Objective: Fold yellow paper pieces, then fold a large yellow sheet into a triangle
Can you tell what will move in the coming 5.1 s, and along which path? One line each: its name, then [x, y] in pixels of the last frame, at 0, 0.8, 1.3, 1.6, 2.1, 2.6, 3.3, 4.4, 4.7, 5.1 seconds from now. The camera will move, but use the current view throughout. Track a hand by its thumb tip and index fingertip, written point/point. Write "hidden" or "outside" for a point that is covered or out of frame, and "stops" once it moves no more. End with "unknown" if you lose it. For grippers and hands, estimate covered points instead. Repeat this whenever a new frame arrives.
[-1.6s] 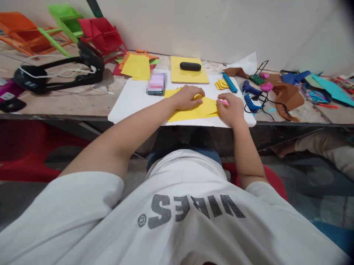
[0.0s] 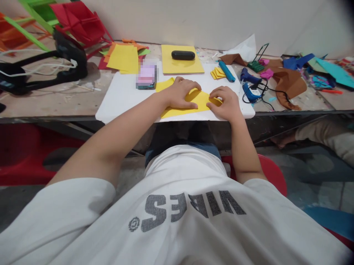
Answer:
left hand: [200, 108]/[202, 91] [199, 110]/[204, 95] [198, 109]/[201, 100] [198, 110]/[201, 101] [199, 109]/[200, 102] [198, 109]/[199, 103] [197, 109]/[200, 103] [195, 105]/[199, 101] stops
right hand: [203, 103]/[208, 100] [217, 102]/[219, 102] [221, 104]/[224, 104] [223, 105]/[226, 105] [225, 106]/[228, 106] [226, 109]/[229, 106] [196, 114]/[196, 117] [195, 115]/[191, 115] stops

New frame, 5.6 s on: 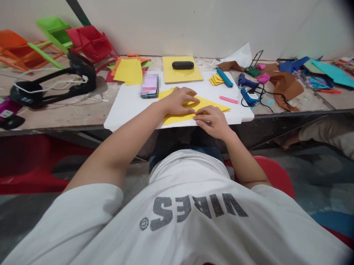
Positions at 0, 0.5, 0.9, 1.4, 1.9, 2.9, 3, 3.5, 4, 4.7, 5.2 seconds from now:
large yellow paper sheet: [189, 108] [190, 108] [190, 107] [187, 111] [187, 109] [194, 109] [191, 109] [189, 111] [184, 119] [170, 116] [165, 114]
left hand: [195, 113]/[199, 104] [190, 112]/[190, 97] [190, 111]/[188, 95] [189, 112]/[187, 96] [190, 111]/[187, 95] [194, 114]/[198, 101] [195, 115]/[198, 101] [192, 108]/[192, 99] [181, 99]/[182, 106] [158, 97]/[157, 106] [148, 96]/[143, 105]
right hand: [195, 121]/[191, 121] [195, 121]/[192, 120] [194, 115]/[194, 120] [184, 105]/[183, 93] [189, 107]/[190, 97] [227, 99]/[230, 102] [216, 97]/[216, 99] [200, 105]/[202, 99] [206, 104]/[205, 106] [182, 101]/[188, 108] [193, 101]/[197, 109]

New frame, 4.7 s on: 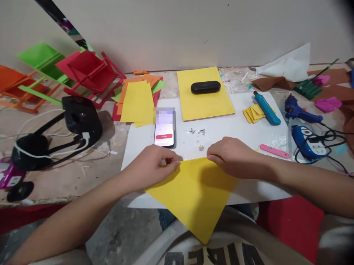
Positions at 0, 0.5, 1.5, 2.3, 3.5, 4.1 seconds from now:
large yellow paper sheet: [196, 190] [188, 184] [208, 178] [209, 190] [226, 172] [228, 174]
left hand: [179, 162]/[177, 170] [165, 158]/[159, 166] [175, 161]/[169, 167] [177, 185]/[176, 174] [184, 215]/[170, 202] [189, 170]/[174, 156]
right hand: [209, 154]/[217, 164] [223, 151]/[228, 161] [253, 141]/[253, 148] [245, 179]/[238, 170] [270, 155]/[263, 147] [213, 148]/[201, 134]

